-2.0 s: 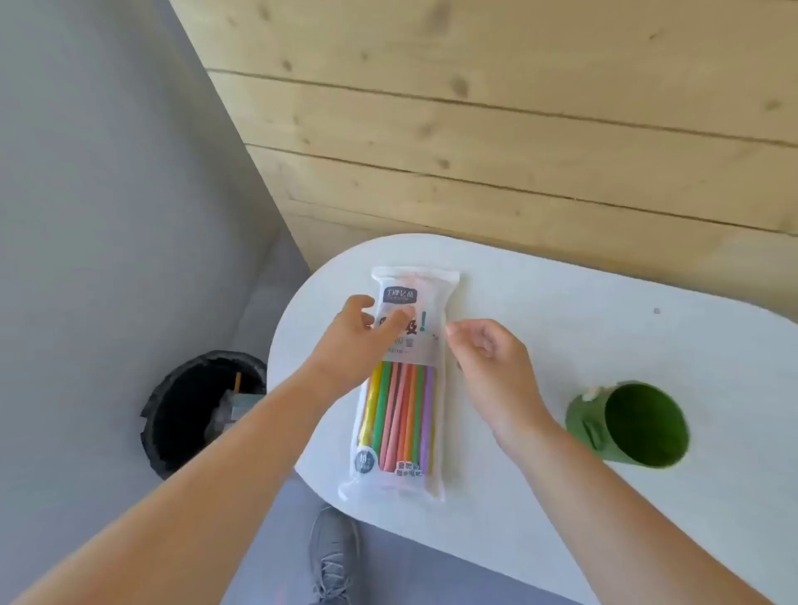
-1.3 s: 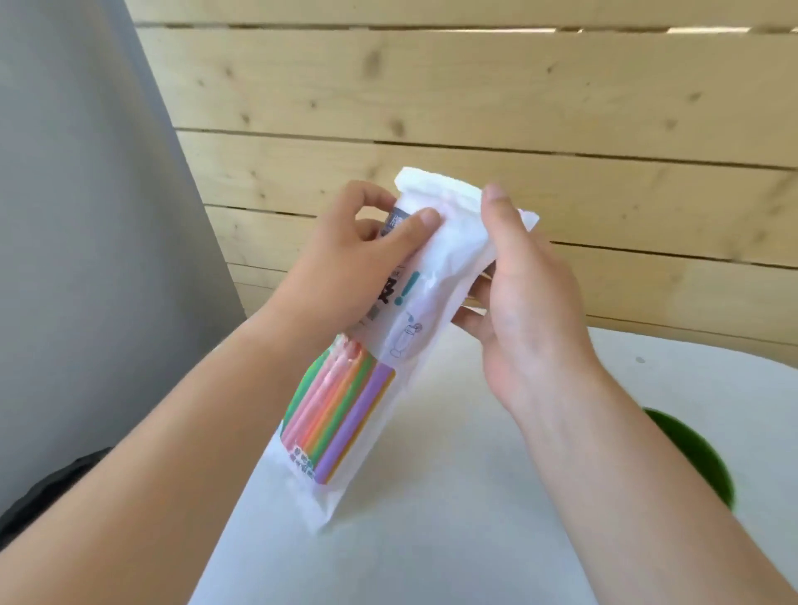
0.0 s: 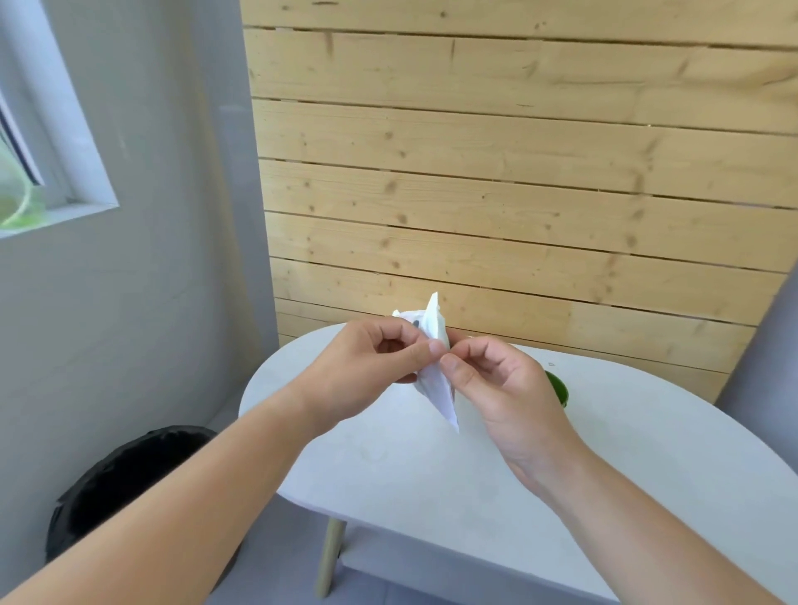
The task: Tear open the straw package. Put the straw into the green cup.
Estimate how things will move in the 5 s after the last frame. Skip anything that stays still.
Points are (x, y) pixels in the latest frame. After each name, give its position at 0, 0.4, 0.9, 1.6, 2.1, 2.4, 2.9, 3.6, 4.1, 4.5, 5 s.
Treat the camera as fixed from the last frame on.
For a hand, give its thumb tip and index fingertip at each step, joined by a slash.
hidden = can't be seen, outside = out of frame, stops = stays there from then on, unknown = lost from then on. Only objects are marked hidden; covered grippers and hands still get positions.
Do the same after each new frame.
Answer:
plastic straw package: (429, 349) (422, 347) (432, 351) (443, 349) (446, 325) (384, 327) (381, 253) (342, 317) (352, 326) (353, 330) (348, 332)
bunch of mostly pink straws: hidden hidden hidden hidden hidden hidden hidden (485, 345) (502, 342) (510, 342) (512, 338)
left hand: (443, 343)/(431, 363) (433, 341)/(431, 358) (435, 346)/(432, 364) (432, 346)/(427, 365) (416, 317)/(436, 395) (375, 289)/(431, 304) (462, 308)/(427, 285) (418, 308)/(411, 303) (426, 313)/(420, 311) (427, 315)/(421, 314) (418, 315)/(410, 315)
right hand: (441, 359)/(443, 363) (437, 355)/(434, 362) (445, 353)/(441, 372) (476, 330)/(456, 319) (514, 315)/(488, 318) (473, 337)/(451, 334) (502, 368)/(445, 361) (500, 330)/(495, 350) (527, 324)/(525, 343) (543, 324)/(542, 348) (556, 319)/(552, 344)

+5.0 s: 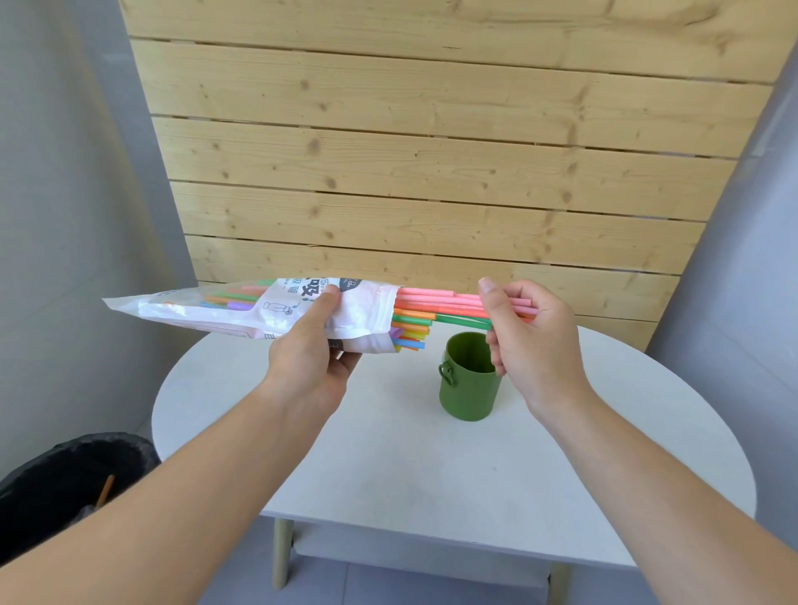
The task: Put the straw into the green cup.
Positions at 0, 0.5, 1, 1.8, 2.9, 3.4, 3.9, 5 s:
plastic straw package: (262, 312) (264, 316) (233, 318) (230, 325) (266, 325) (259, 315) (269, 303) (223, 328)
bunch of mostly pink straws: (443, 303) (434, 305) (456, 282) (582, 275) (539, 321) (537, 332) (525, 334) (525, 334)
bunch of pink, green, orange and blue straws: hidden hidden hidden hidden hidden hidden (434, 345) (480, 290)
left hand: (342, 286)/(336, 288) (342, 289)/(339, 291) (307, 291)/(301, 297) (308, 301)/(297, 307) (337, 308)/(330, 308) (338, 294)/(331, 294) (358, 292)/(339, 286) (303, 303)/(294, 310)
right hand: (486, 279)/(483, 306) (478, 275)/(480, 312) (523, 249)/(530, 274) (658, 228)/(667, 257) (565, 251)/(568, 269) (586, 248)/(582, 285) (439, 329)/(443, 335) (556, 276)/(558, 271)

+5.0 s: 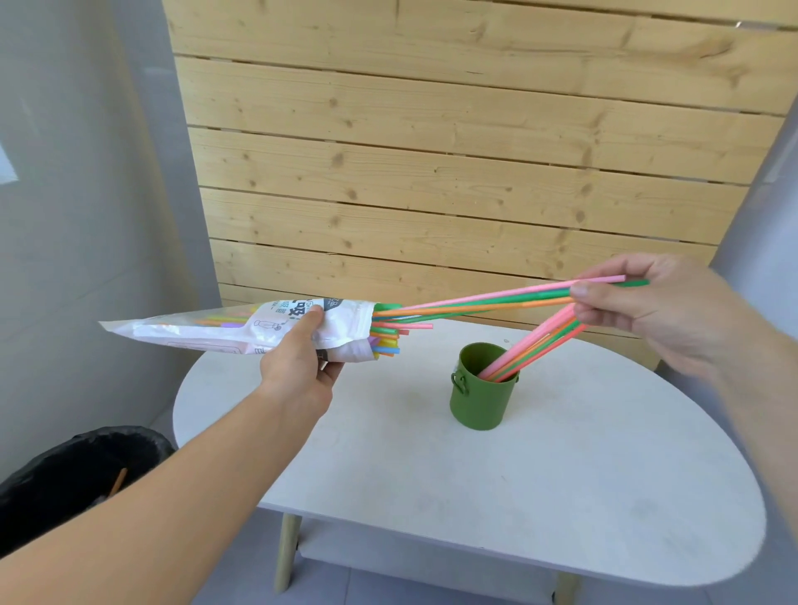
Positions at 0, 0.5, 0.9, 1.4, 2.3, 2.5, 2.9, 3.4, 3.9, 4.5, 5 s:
plastic straw package: (249, 328) (261, 333) (275, 335) (279, 333) (281, 330) (286, 329) (295, 325) (309, 316) (305, 319) (286, 320) (266, 324)
bunch of pink, green, orange and blue straws: (505, 299) (596, 299) (594, 299) (561, 315) (511, 306) (521, 303) stops
bunch of yellow, green and pink straws: hidden hidden hidden hidden hidden hidden hidden (467, 341) (466, 335) (466, 324) (516, 302)
left hand: (326, 308)/(316, 314) (337, 315)/(323, 320) (352, 318)/(341, 319) (355, 319)/(344, 321) (356, 318)/(347, 318) (359, 317)/(352, 315) (370, 311)/(362, 308) (386, 310)/(375, 303) (380, 308)/(369, 303) (360, 306)/(352, 303) (339, 306)/(332, 308)
right hand: (572, 291)/(574, 287) (643, 286)/(650, 276) (648, 273)/(651, 266) (592, 279)/(594, 276) (515, 257)/(547, 225) (528, 249)/(557, 228) (468, 299)/(460, 322) (459, 325)/(462, 322) (460, 332)/(463, 332) (484, 327)/(488, 322) (561, 296)/(564, 286)

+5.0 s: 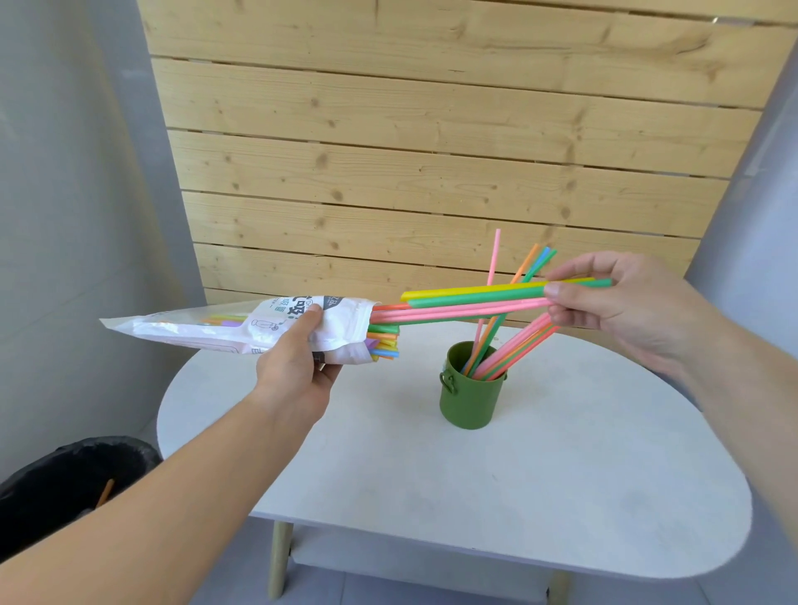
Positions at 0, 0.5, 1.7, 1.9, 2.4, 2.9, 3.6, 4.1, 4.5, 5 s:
plastic straw package: (249, 328) (245, 336) (260, 331) (263, 332) (263, 330) (265, 330) (250, 329) (260, 328) (265, 327) (272, 319)
bunch of yellow, green and pink straws: (486, 301) (559, 286) (505, 307) (491, 315) (483, 306) stops
thick purple straw: hidden (428, 346) (428, 346) (428, 346) (428, 346) (421, 339) (477, 310) (485, 323) (485, 339) (502, 300)
left hand: (323, 308)/(318, 310) (322, 316)/(314, 320) (336, 313)/(328, 315) (338, 313)/(329, 314) (338, 311)/(332, 311) (335, 306)/(334, 306) (324, 305)/(321, 304) (331, 308)/(326, 307) (336, 306)/(332, 304) (349, 304)/(340, 301)
right hand: (545, 293)/(547, 283) (619, 272)/(618, 255) (528, 273)/(527, 263) (505, 280)/(509, 273) (487, 263)/(505, 240) (398, 349)/(406, 326) (475, 282)/(481, 300) (483, 311)/(490, 325) (485, 283)/(507, 299) (420, 325)/(420, 339)

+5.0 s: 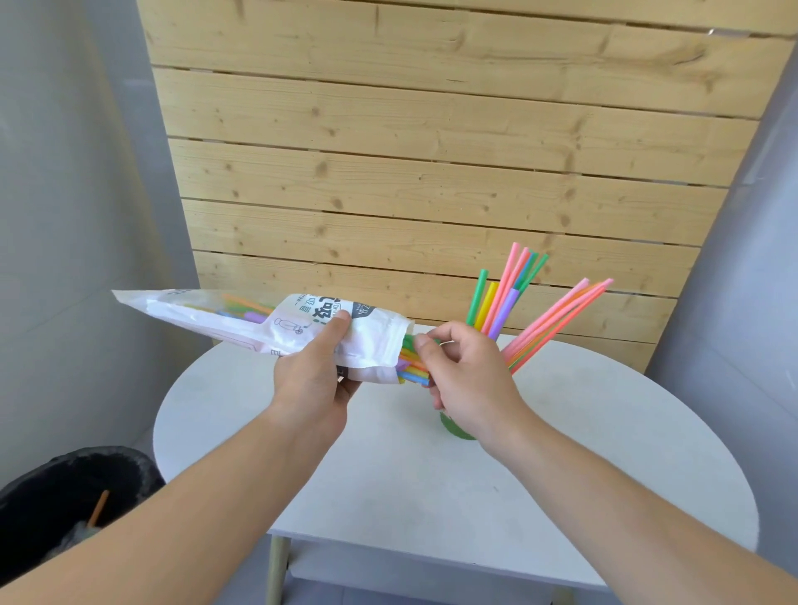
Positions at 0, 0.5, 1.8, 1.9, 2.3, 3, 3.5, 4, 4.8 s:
plastic straw package: (271, 328) (270, 336) (269, 336) (263, 336) (250, 337) (237, 340) (245, 338) (244, 337) (237, 331)
bunch of thin green, yellow and pink straws: (411, 348) (421, 342) (424, 333) (429, 325) (470, 293) (553, 269) (549, 317) (502, 313) (523, 320)
left hand: (348, 313)/(340, 310) (349, 319)/(342, 317) (343, 318)/(339, 316) (338, 316)/(334, 315) (323, 313)/(322, 314) (312, 319)/(310, 321) (321, 317)/(317, 318) (317, 318)/(314, 317) (312, 312)/(309, 311)
right hand: (420, 334)/(421, 349) (434, 322)/(442, 342) (458, 312)/(465, 336) (469, 302)/(473, 325) (537, 252)/(537, 276) (631, 210)/(635, 237) (584, 249)/(609, 268) (496, 233)/(527, 248) (481, 253)/(505, 295)

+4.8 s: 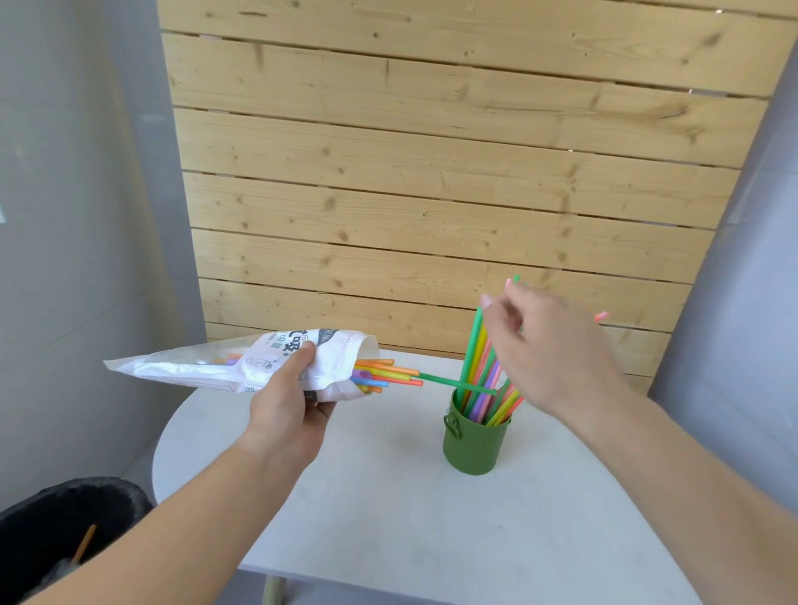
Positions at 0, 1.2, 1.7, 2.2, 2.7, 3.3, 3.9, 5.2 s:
plastic straw package: (246, 363) (292, 360) (288, 360) (262, 365) (254, 369) (259, 368) (257, 364) (280, 357)
bunch of mostly orange straws: hidden (433, 385) (432, 387) (464, 357) (565, 349) (547, 366) (501, 349) (506, 343)
left hand: (320, 345)/(317, 343) (369, 349)/(362, 342) (365, 352)/(357, 346) (338, 349)/(334, 346) (333, 352)/(327, 352) (337, 353)/(331, 351) (332, 351)/(328, 349) (358, 345)/(349, 341)
right hand: (488, 294)/(510, 334) (446, 369)/(444, 390) (443, 375)/(444, 386) (526, 340)/(528, 357) (630, 315)/(645, 336) (583, 323)/(608, 336) (495, 297)/(518, 284) (431, 371)/(422, 402)

